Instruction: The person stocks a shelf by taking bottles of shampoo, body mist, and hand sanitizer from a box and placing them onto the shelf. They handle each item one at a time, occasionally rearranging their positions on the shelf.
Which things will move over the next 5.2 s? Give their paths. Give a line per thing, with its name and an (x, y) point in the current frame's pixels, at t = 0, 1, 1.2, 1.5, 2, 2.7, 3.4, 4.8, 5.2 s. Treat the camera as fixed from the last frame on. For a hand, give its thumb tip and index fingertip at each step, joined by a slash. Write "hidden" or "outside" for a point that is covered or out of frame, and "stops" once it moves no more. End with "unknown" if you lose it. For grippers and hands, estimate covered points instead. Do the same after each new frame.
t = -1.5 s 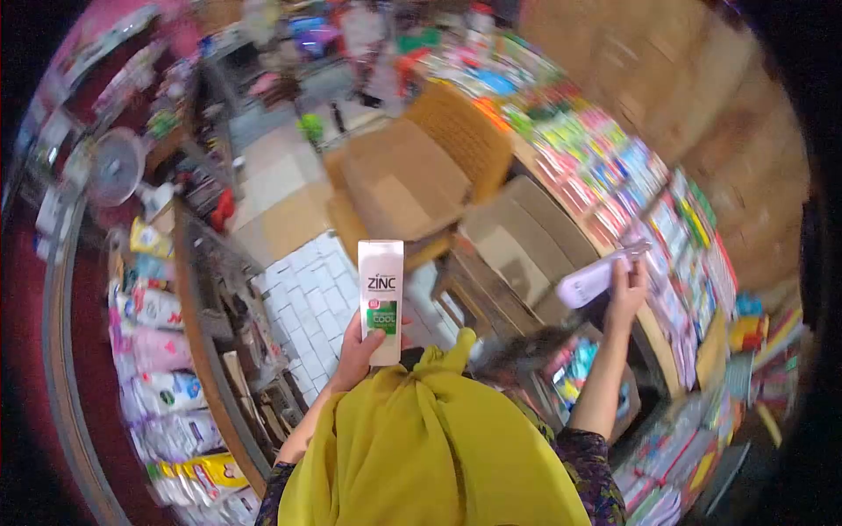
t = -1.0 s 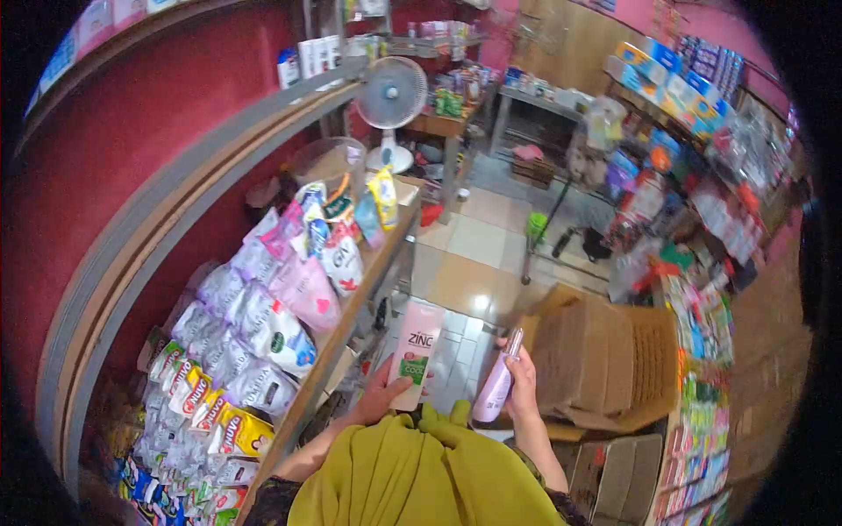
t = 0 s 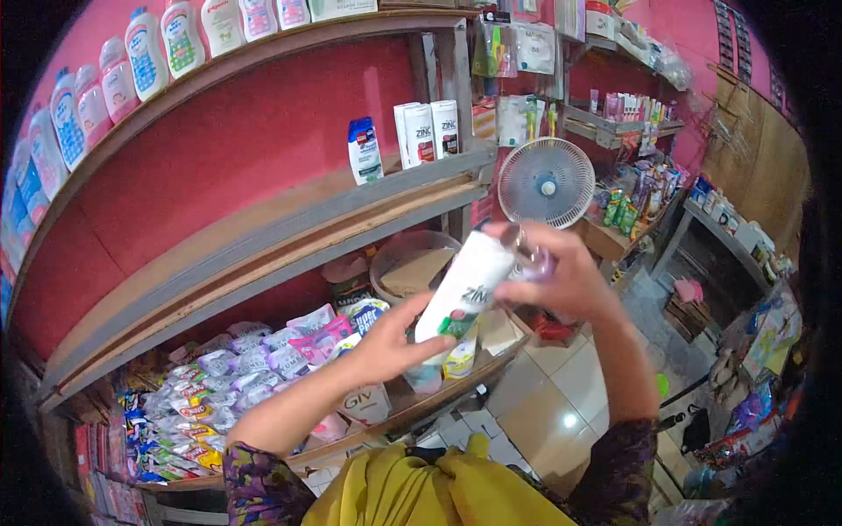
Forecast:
white ZINC shampoo bottle with green label: (463, 296) (383, 114) (382, 129) (381, 143) (392, 145) stops
pale lilac body mist bottle: (525, 258) (425, 91) (410, 101) (394, 105) (401, 103) (401, 103) (406, 87) (334, 176) (328, 178)
left hand: (451, 346)/(452, 301) (365, 144)/(359, 125) (348, 147)/(344, 131) (351, 145)/(345, 132) (363, 141)/(355, 129) (367, 142)/(362, 129) (369, 146)/(359, 121) (328, 183)/(331, 179) (328, 175)/(323, 161)
right hand: (499, 291)/(496, 236) (386, 92)/(395, 80) (383, 110)/(385, 96) (387, 123)/(381, 109) (398, 123)/(389, 112) (400, 123)/(390, 113) (358, 81)/(374, 82) (327, 145)/(316, 140) (318, 146)/(328, 134)

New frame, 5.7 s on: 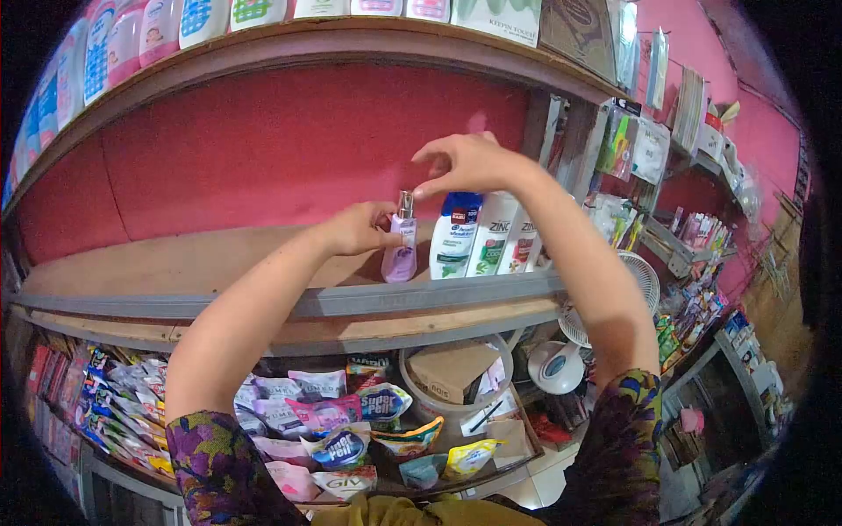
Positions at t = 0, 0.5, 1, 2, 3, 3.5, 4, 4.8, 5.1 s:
left hand: (404, 244)/(404, 225) (403, 243)/(396, 210) (252, 272)/(238, 178) unknown
right hand: (419, 197)/(423, 163) (533, 263)/(541, 199) (548, 457)/(554, 440) outside unknown

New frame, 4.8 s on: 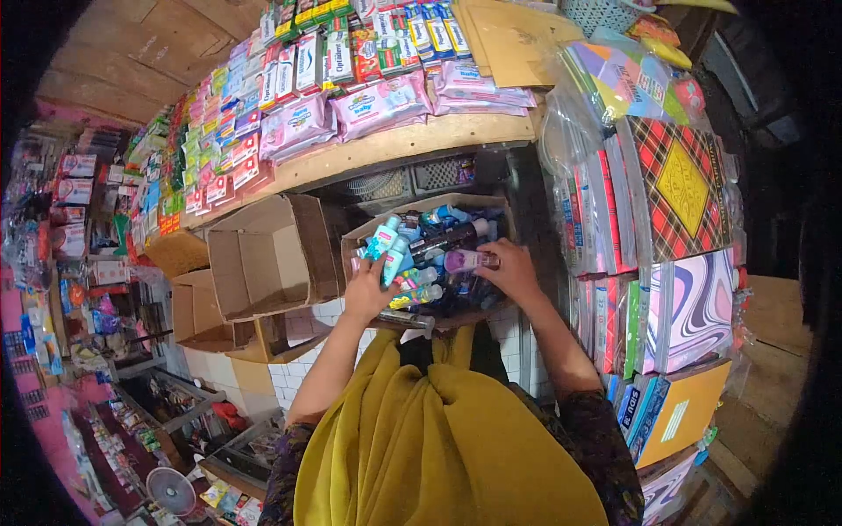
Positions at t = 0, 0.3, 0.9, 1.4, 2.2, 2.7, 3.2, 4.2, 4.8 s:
pink-purple body mist bottle: (470, 260) (474, 258) (292, 376) (216, 453) (182, 514) outside outside outside outside
teal bottle with pink logo: (393, 260) (372, 266) (263, 416) (246, 499) outside outside outside outside outside
left hand: (395, 285)/(383, 256) (371, 292)/(360, 266) (253, 424)/(264, 415) (243, 508)/(241, 491) outside outside outside outside outside
right hand: (479, 272)/(483, 252) (477, 267)/(484, 250) (257, 403)/(252, 371) (194, 471)/(177, 452) (169, 514)/(162, 512) outside outside outside outside

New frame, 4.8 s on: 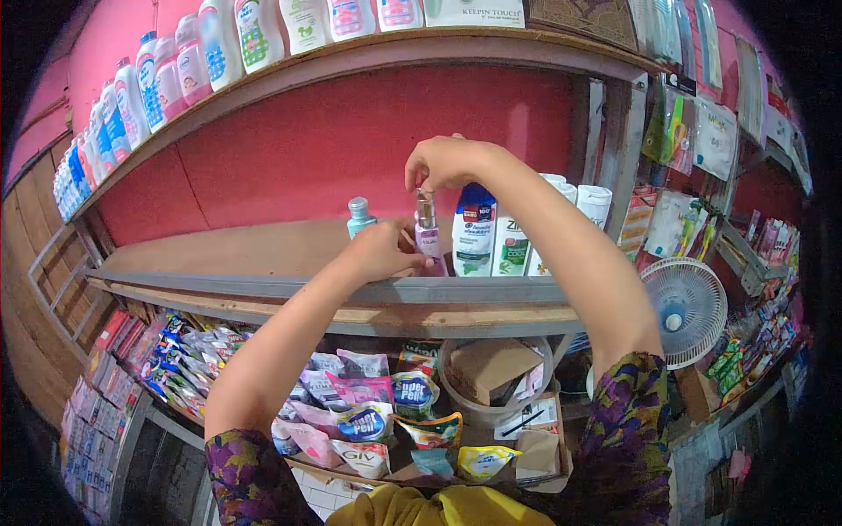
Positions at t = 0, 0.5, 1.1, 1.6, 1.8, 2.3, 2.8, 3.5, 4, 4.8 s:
teal bottle with pink logo: (360, 224) (360, 224) (360, 224) (360, 224) (360, 224) (347, 246) (364, 257) (383, 253) (382, 252) (392, 244)
left hand: (427, 264)/(415, 239) (432, 262)/(427, 235) (434, 263)/(428, 240) (434, 262)/(428, 236) (436, 262)/(428, 240) (329, 230)/(300, 229) (319, 248)/(309, 248) (318, 250)/(308, 250) (320, 252)/(308, 251) (396, 270)/(393, 241)
right hand: (431, 199)/(414, 188) (444, 194)/(431, 189) (440, 193)/(428, 188) (444, 194)/(431, 188) (443, 194)/(428, 184) (356, 210)/(346, 184) (379, 234)/(373, 215) (394, 234)/(387, 214) (392, 231)/(382, 212) (418, 199)/(409, 167)

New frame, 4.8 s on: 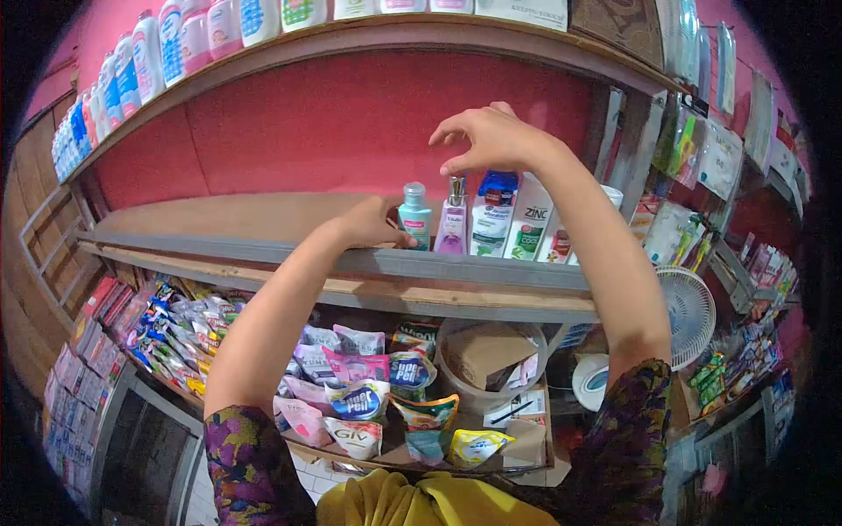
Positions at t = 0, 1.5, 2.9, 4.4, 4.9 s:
left hand: (414, 246)/(411, 217) (291, 269)/(274, 222) unknown
right hand: (448, 176)/(440, 145) (438, 245)/(430, 198) (77, 467)/(77, 468) unknown

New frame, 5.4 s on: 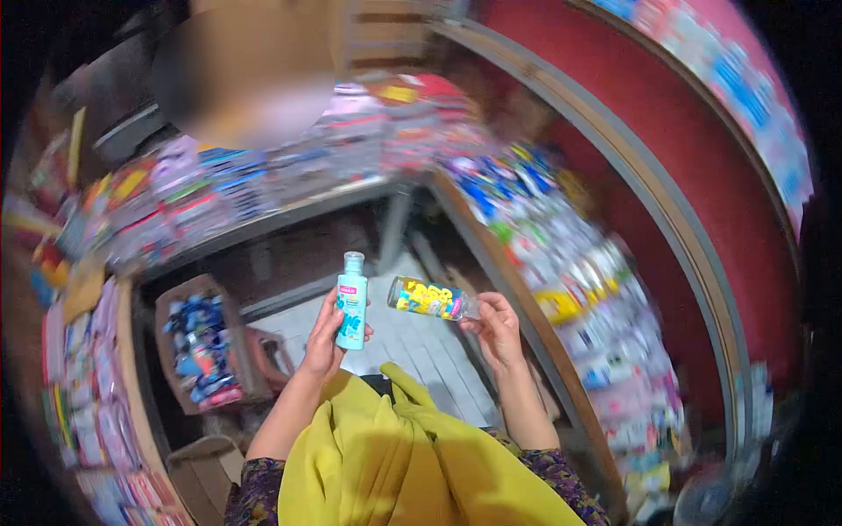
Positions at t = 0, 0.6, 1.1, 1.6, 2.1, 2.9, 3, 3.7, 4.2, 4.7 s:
teal bottle with pink logo: (351, 302) (661, 461) (680, 412) (754, 386) (763, 352) (757, 363) (757, 364) (759, 368) stops
yellow and blue patterned bottle: (430, 300) (638, 500) (653, 460) (706, 483) (707, 490) (705, 476) (705, 474) stops
left hand: (340, 308)/(346, 286) (615, 449)/(619, 427) (642, 408)/(652, 388) (742, 384)/(749, 365) (759, 353)/(763, 335) (744, 367)/(750, 353) (742, 369)/(748, 357) (741, 371)/(745, 362) (745, 374)/(747, 362) (741, 379)/(745, 367)
right hand: (484, 304)/(480, 297) outside/(639, 522) (642, 495)/(645, 490) (696, 509)/(698, 508) (704, 510)/(704, 509) (703, 495)/(704, 493) (703, 493)/(703, 490) stops

